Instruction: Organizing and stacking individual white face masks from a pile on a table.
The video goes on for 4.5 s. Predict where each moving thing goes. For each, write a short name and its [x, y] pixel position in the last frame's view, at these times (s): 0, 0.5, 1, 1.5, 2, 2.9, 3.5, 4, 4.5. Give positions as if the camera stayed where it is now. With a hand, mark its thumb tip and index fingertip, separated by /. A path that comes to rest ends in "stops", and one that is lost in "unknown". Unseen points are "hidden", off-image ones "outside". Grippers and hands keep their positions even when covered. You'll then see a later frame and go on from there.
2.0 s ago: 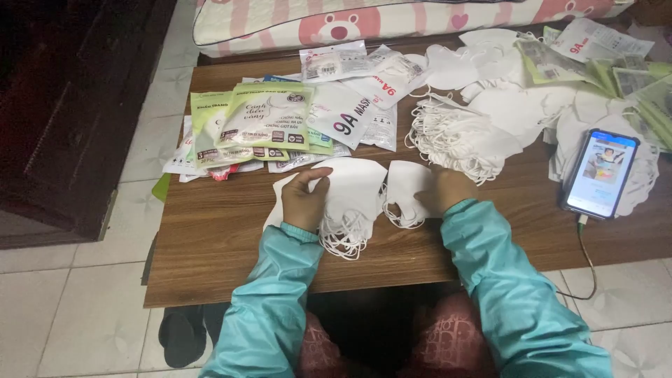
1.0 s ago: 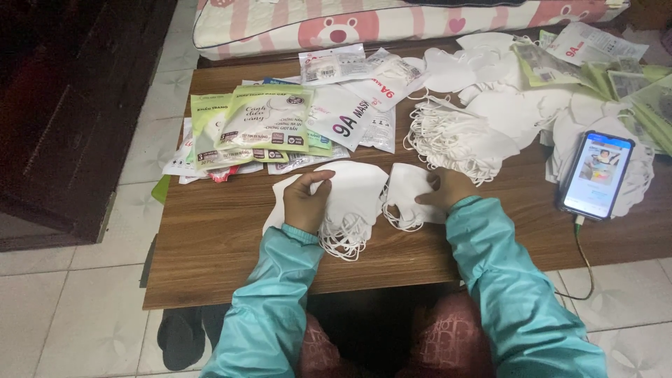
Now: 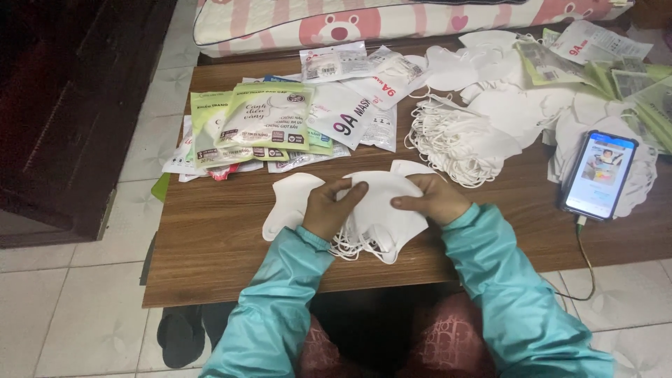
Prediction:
stack of white face masks: [355, 215] [345, 200] [348, 206] [353, 208] [347, 199] [350, 207] [354, 212] [362, 216] [354, 221]
white face mask: [388, 210] [399, 191] [394, 197] [366, 192] hidden hidden hidden hidden hidden
white face mask: hidden hidden hidden hidden [412, 190] [412, 195] [394, 201] [381, 202] [384, 203]
left hand: [366, 190]/[358, 184] [323, 175]/[324, 175] [340, 179]/[341, 179] [342, 181]/[341, 180] [320, 178]/[311, 150] [328, 190]/[339, 181] [344, 186]/[350, 179] [347, 188]/[350, 186] [339, 180]/[345, 189]
right hand: [395, 206]/[395, 194] [419, 190]/[414, 179] [415, 181]/[409, 175] [401, 188]/[395, 176] [424, 198]/[437, 176] [430, 194]/[433, 183] [405, 194]/[400, 182] [397, 194]/[397, 182] [403, 192]/[406, 173]

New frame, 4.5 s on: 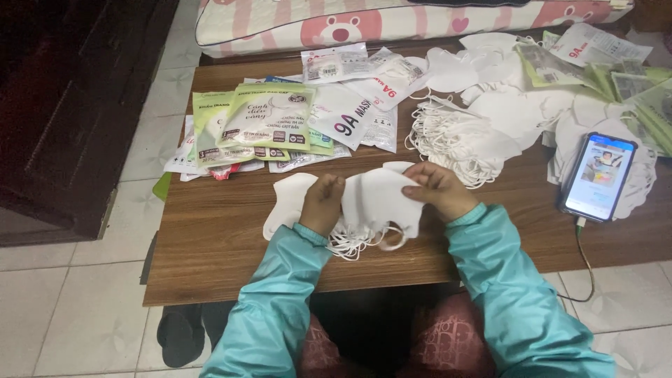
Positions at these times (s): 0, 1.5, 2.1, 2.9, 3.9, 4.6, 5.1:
stack of white face masks: [354, 219] [357, 206] [323, 170] [303, 164] [354, 198] [348, 198] [355, 202]
small bunch of white face masks: hidden hidden [342, 219] [394, 182] [409, 186] stops
white face mask: hidden hidden hidden hidden hidden [407, 175] [378, 172]
left hand: [339, 179]/[346, 188] [340, 185]/[339, 173] [296, 162]/[281, 151] [278, 162]/[255, 143] [339, 182]/[333, 179] [330, 188]/[337, 176] [338, 175]/[341, 179]
right hand: [403, 191]/[406, 172] [378, 201]/[383, 187] [370, 201]/[369, 184] [403, 207]/[389, 188] [368, 253]/[360, 224] [409, 190]/[408, 184] [401, 187]/[397, 182]

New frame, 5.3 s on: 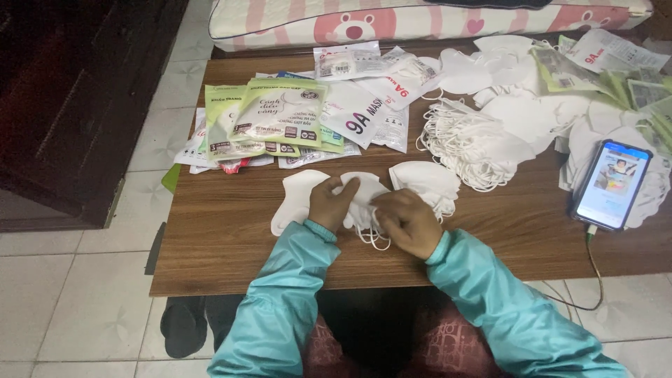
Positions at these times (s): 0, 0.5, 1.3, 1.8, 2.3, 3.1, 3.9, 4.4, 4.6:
white face mask: hidden hidden hidden [421, 181] [386, 175] [364, 195] hidden hidden hidden
white face mask: hidden hidden hidden hidden hidden [425, 187] [387, 183] [365, 199] [358, 196]
left hand: [357, 181]/[349, 181] [341, 186]/[347, 170] [346, 182]/[346, 183] [344, 185]/[345, 184] [343, 186]/[347, 188] [346, 184]/[344, 181] [346, 186]/[348, 180] [353, 190]/[350, 187] [338, 182]/[336, 180]
right hand: [380, 214]/[372, 209] [414, 202]/[411, 194] [373, 234]/[360, 223] [414, 202]/[416, 190] [398, 198]/[394, 190] [378, 215]/[372, 207] [407, 190]/[401, 183] [374, 221]/[366, 213] [398, 198]/[397, 187]

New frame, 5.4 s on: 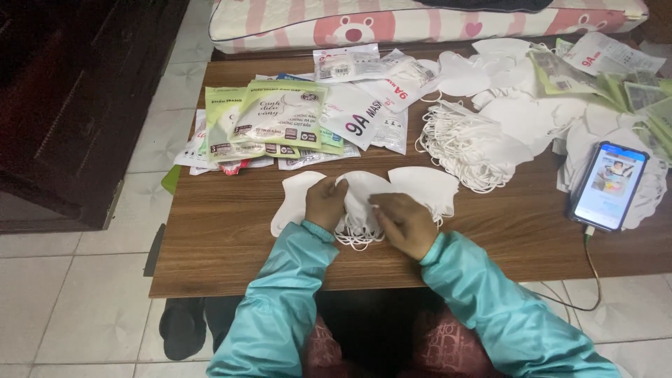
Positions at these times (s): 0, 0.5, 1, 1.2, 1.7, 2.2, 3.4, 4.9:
white face mask: hidden [420, 183] [415, 170] [367, 195] [362, 198] hidden hidden hidden
left hand: [342, 183]/[344, 181] [335, 182]/[335, 176] [336, 183]/[335, 177] [341, 184]/[340, 178] [343, 185]/[338, 178] [337, 187]/[340, 170] [321, 187]/[325, 185] [337, 180]/[343, 174]
right hand: [379, 213]/[372, 207] [390, 202]/[397, 187] [415, 181]/[414, 177] [390, 203]/[386, 190] [384, 206]/[379, 198] [421, 199]/[422, 190] [422, 199]/[422, 191] [416, 200]/[416, 195]

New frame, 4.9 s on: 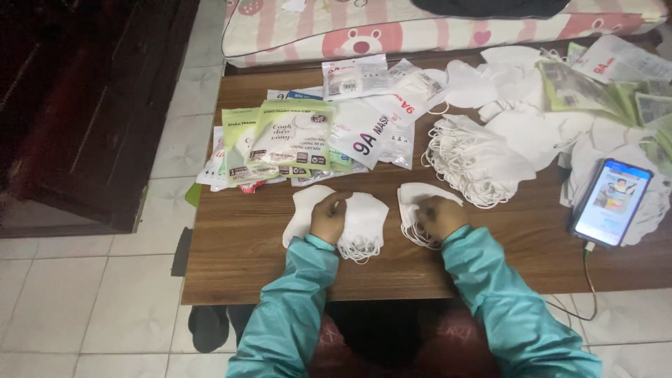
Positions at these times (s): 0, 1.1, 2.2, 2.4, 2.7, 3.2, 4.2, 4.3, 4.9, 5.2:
white face mask: hidden hidden [420, 202] [418, 203] [386, 195] [365, 218] hidden hidden hidden hidden
white face mask: hidden hidden hidden hidden hidden [423, 203] [391, 202] [369, 217] [364, 220] hidden
white face mask: hidden hidden hidden hidden hidden hidden hidden [422, 199] [409, 209] [412, 211]
right hand: [420, 213]/[420, 208] [409, 222]/[407, 215] [397, 228]/[398, 211] [405, 216]/[406, 209] [394, 206]/[398, 204] [384, 224]/[381, 214] [406, 204]/[401, 197] [393, 214]/[388, 209] [416, 206]/[425, 192] [422, 208]/[427, 200]

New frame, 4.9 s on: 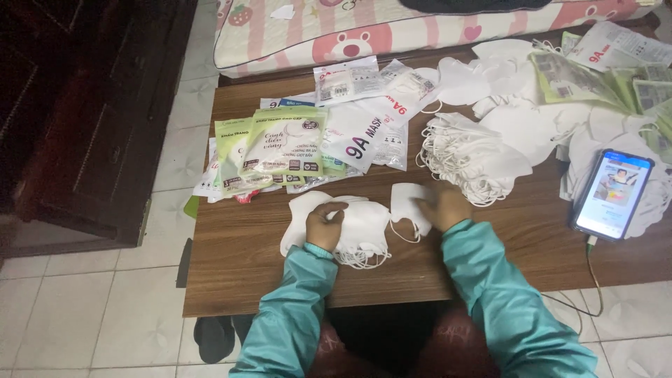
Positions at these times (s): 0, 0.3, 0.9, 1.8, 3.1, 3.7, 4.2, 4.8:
stack of white face masks: [361, 228] [361, 228] [363, 231] [301, 195] [356, 218] [369, 219] [370, 222] [355, 215]
white face mask: [411, 206] [415, 207] [367, 225] hidden hidden hidden hidden hidden
bunch of white face masks: hidden hidden hidden [393, 200] [400, 204] [378, 216] [377, 220] [390, 202]
left hand: [340, 213]/[346, 205] [339, 213]/[347, 207] [349, 211]/[345, 213] [270, 190]/[269, 183] [341, 211]/[341, 196] [346, 204]/[352, 199] [349, 207]/[357, 205] [341, 200]/[346, 200]
right hand: [417, 204]/[427, 188] [425, 204]/[431, 195] [375, 219]/[374, 209] [371, 235]/[354, 218] [406, 189]/[409, 179] [379, 204]/[383, 201] [377, 206]/[379, 202] [397, 187]/[398, 183]

